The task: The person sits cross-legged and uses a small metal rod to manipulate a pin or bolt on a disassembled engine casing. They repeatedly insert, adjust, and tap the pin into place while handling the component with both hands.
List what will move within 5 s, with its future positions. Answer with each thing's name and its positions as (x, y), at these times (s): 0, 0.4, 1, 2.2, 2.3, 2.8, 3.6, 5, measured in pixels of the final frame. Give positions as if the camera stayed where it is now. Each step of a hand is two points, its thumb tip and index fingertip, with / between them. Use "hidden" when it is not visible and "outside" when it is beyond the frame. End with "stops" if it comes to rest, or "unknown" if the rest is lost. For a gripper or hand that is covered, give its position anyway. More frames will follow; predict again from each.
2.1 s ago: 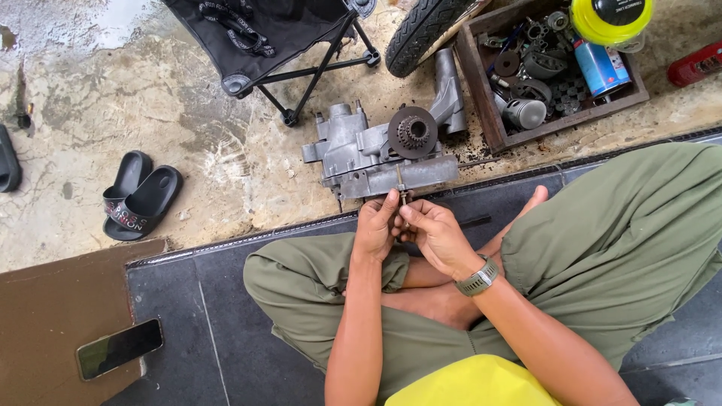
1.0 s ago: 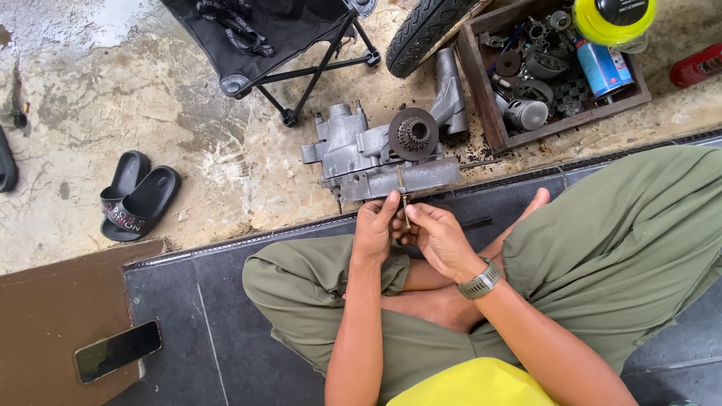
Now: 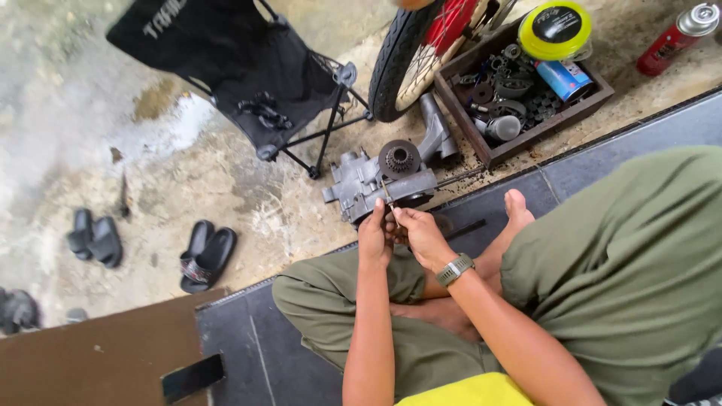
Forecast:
left hand: (382, 200)/(386, 219) (384, 198)/(385, 217) (382, 193)/(389, 205) (386, 194)/(385, 204) (384, 193)/(385, 202) (388, 207)/(393, 208) (403, 207)/(403, 211) (380, 198)/(391, 211)
right hand: (394, 210)/(389, 220) (389, 211)/(385, 221) (375, 214)/(368, 225) (405, 200)/(396, 209) (412, 204)/(401, 210) (427, 198)/(415, 203) (413, 197)/(404, 207) (403, 212)/(388, 226)

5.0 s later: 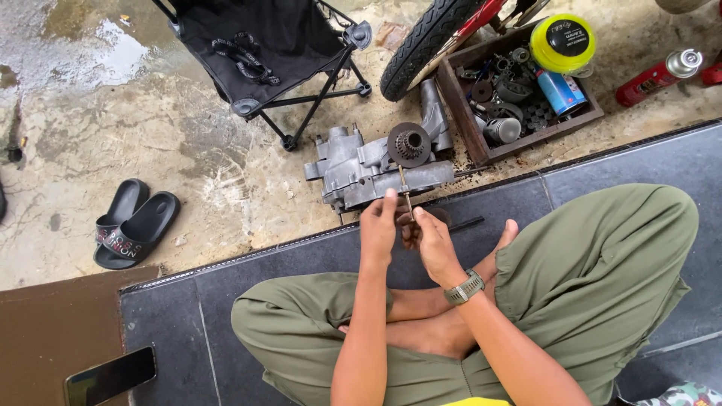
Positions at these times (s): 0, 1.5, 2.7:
left hand: (391, 191)/(400, 206) (411, 196)/(415, 203) (417, 200)/(416, 205)

